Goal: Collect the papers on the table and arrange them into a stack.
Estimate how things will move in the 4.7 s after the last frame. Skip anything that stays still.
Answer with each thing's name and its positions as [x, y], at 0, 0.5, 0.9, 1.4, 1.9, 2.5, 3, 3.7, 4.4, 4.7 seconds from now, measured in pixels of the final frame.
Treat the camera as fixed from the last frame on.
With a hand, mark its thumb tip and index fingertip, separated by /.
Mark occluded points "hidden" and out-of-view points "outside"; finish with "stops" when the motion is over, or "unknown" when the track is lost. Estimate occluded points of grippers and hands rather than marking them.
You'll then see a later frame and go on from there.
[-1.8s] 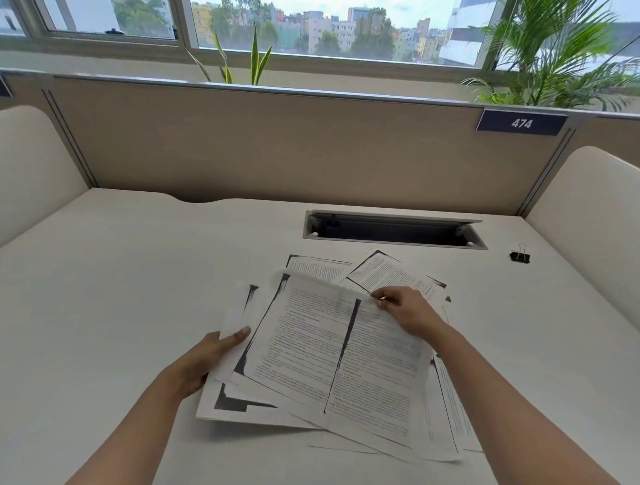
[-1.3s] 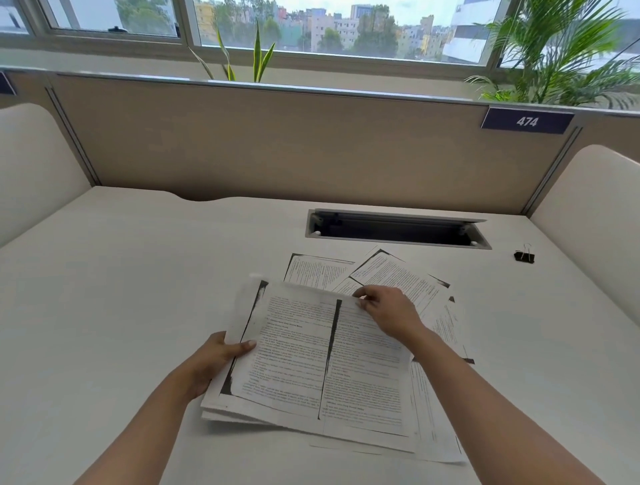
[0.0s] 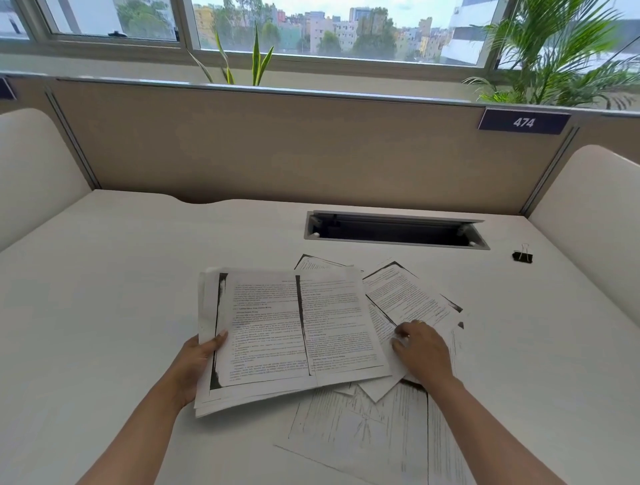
stack of printed papers: [288, 335] [288, 334] [290, 336] [292, 338] [293, 339] [294, 339] [306, 324] [310, 327] [312, 327] [314, 333]
printed sheets with dark corners: [400, 315] [402, 317] [403, 317] [405, 317] [406, 319] [406, 319] [408, 311] [411, 304] [419, 266] [397, 244]
left hand: [228, 332]/[237, 331] [231, 333]/[238, 331] [231, 335]/[238, 333] [231, 336]/[237, 334] [232, 337]/[237, 334] [234, 337]/[240, 334] [249, 320]/[255, 320] [255, 322]/[259, 321] [256, 325]/[260, 325] [257, 328]/[261, 327]
right hand: [395, 334]/[396, 327] [397, 336]/[449, 320] [400, 338]/[451, 320] [401, 338]/[452, 318] [404, 340]/[452, 315] [408, 327]/[443, 313] [419, 315]/[463, 298] [424, 313]/[470, 280] [445, 269]/[446, 260] [399, 221]/[388, 219]

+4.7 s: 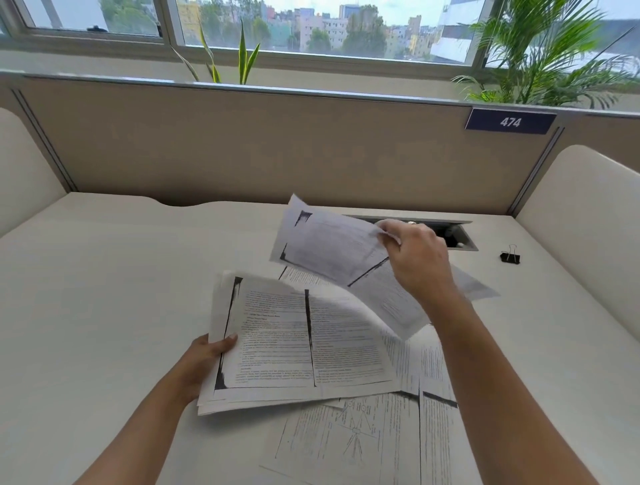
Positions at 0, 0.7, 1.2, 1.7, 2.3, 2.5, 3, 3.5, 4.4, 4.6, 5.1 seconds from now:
stack of printed papers: [298, 342] [302, 357] [303, 348] [300, 308] [314, 303] [332, 294] [384, 281] [377, 290] [353, 313] stops
printed sheets with dark corners: [365, 268] [317, 341] [306, 344] hidden hidden hidden hidden hidden hidden hidden hidden
printed sheet with thin black border: [300, 278] [300, 278] [300, 278] [300, 278] [300, 278] [300, 278] [296, 326] [263, 331] [256, 339] stops
left hand: [237, 339]/[243, 337] [230, 315]/[258, 336] [248, 340]/[254, 337] [235, 309]/[244, 303] [265, 317]/[256, 299] [267, 308]/[267, 298] [272, 367]/[259, 324] [302, 356]/[296, 357] [231, 347]/[181, 330] [233, 349]/[185, 332] [229, 351]/[195, 338]
right hand: [382, 227]/[371, 224] [329, 278]/[319, 277] [307, 289]/[312, 263] [364, 301]/[368, 295] [373, 321]/[372, 309] [387, 322]/[384, 311] [410, 314]/[419, 313] [404, 324]/[409, 316] [391, 333]/[394, 328] stops

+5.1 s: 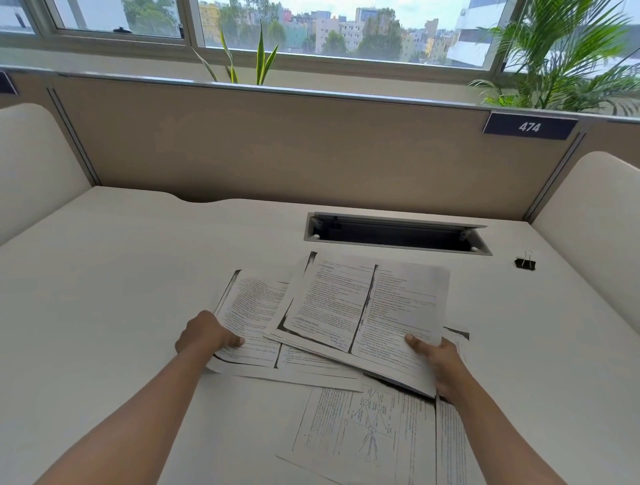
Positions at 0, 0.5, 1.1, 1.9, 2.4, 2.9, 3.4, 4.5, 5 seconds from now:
stack of printed papers: [362, 315] [354, 321] [307, 327] [276, 298] [271, 290] [267, 291] [264, 291] [276, 309] [280, 315]
printed sheet with gray picture and diagram: [367, 420] [367, 420] [367, 420] [379, 393] [390, 401] [402, 398] [376, 376] [394, 375] [393, 365]
left hand: [244, 343]/[211, 329] [234, 336]/[224, 325] [247, 325]/[243, 324] [223, 318]/[217, 304] [217, 315]/[212, 300] [214, 318]/[211, 301] [211, 321]/[207, 304] [221, 331]/[219, 316] [223, 333]/[222, 318]
right hand: [402, 336]/[403, 330] [397, 340]/[399, 334] [356, 333]/[359, 326] [353, 341]/[381, 323] [338, 346]/[347, 369] [363, 347]/[368, 352] [419, 342]/[403, 328] [419, 362]/[466, 357] [454, 355]/[467, 349]

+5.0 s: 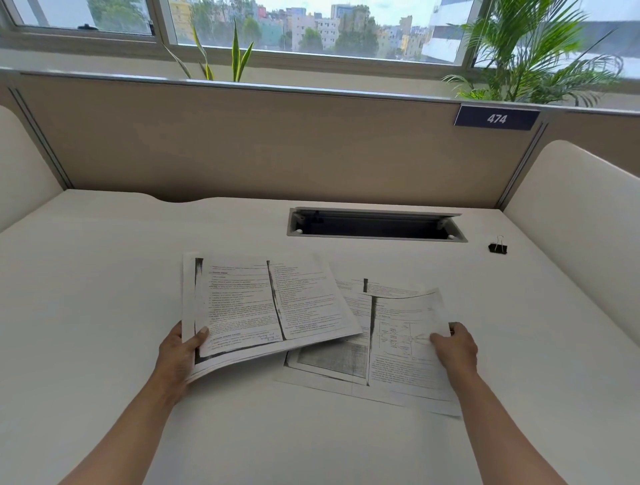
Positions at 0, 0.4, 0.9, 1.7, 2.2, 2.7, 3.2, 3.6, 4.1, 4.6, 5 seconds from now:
stack of printed papers: [266, 308] [267, 308] [272, 314] [285, 335] [287, 332] [276, 319] [276, 320] [281, 324] [280, 325] [279, 349] [290, 337]
printed sheet with gray picture and diagram: [372, 342] [390, 303] [384, 245] [297, 324] [291, 330] [280, 317] [280, 318] [284, 322] [284, 323] [279, 353] hidden
printed sheet with list and text: [380, 287] [380, 287] [380, 287] [380, 287] [380, 287] [383, 323] [385, 314] [377, 263] [353, 219] [309, 295] [301, 319]
left hand: [209, 329]/[207, 315] [209, 329]/[208, 316] [212, 333]/[211, 317] [211, 327]/[223, 324] [222, 336]/[224, 327] [210, 333]/[213, 320] [212, 333]/[213, 320] [215, 334]/[218, 321] [216, 336]/[219, 323] [217, 334]/[218, 324] [215, 332]/[225, 326]
right hand: [434, 335]/[445, 330] [457, 290]/[456, 290] [451, 233]/[450, 231] [377, 308]/[364, 297] [371, 312]/[372, 295] [389, 333]/[439, 317] [421, 324]/[428, 322] [435, 262]/[430, 259] [427, 219]/[422, 212] [391, 294]/[385, 287] [376, 317]/[374, 305]

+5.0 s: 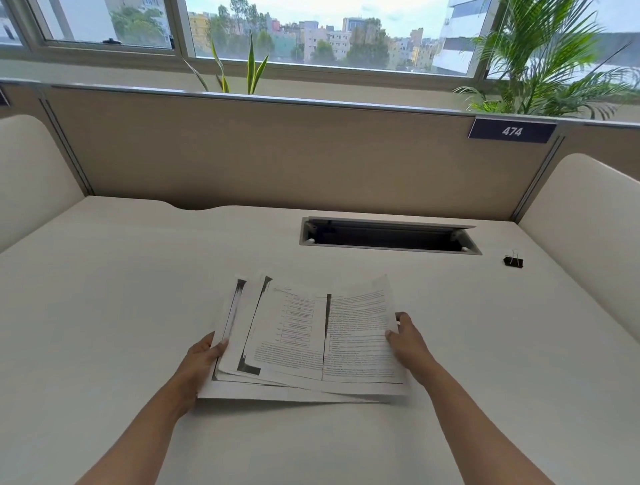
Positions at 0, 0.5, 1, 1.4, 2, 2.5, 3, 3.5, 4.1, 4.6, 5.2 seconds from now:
stack of printed papers: [302, 347] [307, 345] [309, 346] [313, 334] [328, 310] [333, 318] [333, 314] [334, 310] [332, 308] [325, 310] [313, 301]
left hand: [228, 340]/[238, 335] [235, 336]/[243, 339] [246, 335]/[252, 346] [245, 334]/[247, 319] [263, 321]/[265, 293] [263, 313]/[267, 285] [270, 307]/[270, 283] [268, 289]/[271, 278] [240, 263]/[268, 270] [256, 284]/[266, 280] [252, 276]/[262, 273]
right hand: [389, 329]/[387, 317] [384, 334]/[377, 323] [384, 336]/[374, 324] [383, 325]/[401, 313] [391, 316]/[390, 302] [396, 317]/[395, 301] [398, 310]/[399, 288] [420, 273]/[402, 271] [437, 262]/[403, 275] [404, 306]/[394, 297] [382, 310]/[371, 303]

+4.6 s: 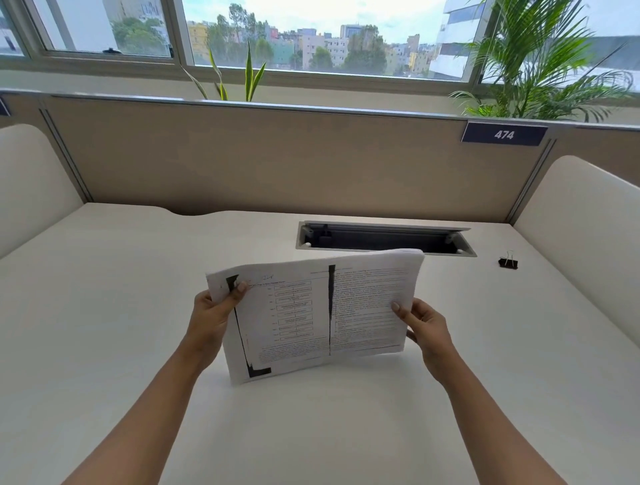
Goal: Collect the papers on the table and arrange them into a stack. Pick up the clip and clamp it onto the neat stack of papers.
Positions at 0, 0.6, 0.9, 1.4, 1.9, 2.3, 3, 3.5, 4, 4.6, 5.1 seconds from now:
stack of printed papers: [318, 312] [307, 304] [311, 326] [336, 354] [332, 333] [338, 270] [337, 276] [336, 276] [335, 280] [337, 262] [334, 278]
left hand: [248, 286]/[259, 283] [246, 279]/[256, 276] [258, 296]/[260, 293] [273, 324]/[279, 340] [291, 332]/[294, 323] [292, 294]/[294, 280] [301, 289]/[300, 278] [302, 282]/[301, 272] [302, 296]/[299, 281] [298, 284]/[295, 269] [298, 303]/[297, 288]
right hand: [396, 307]/[387, 299] [375, 312]/[366, 305] [356, 311]/[357, 298] [372, 347]/[369, 334] [362, 324]/[367, 309] [366, 278]/[371, 271] [359, 288]/[367, 278] [361, 281]/[367, 272] [358, 293]/[366, 280] [360, 285]/[367, 272] [358, 294]/[365, 282]

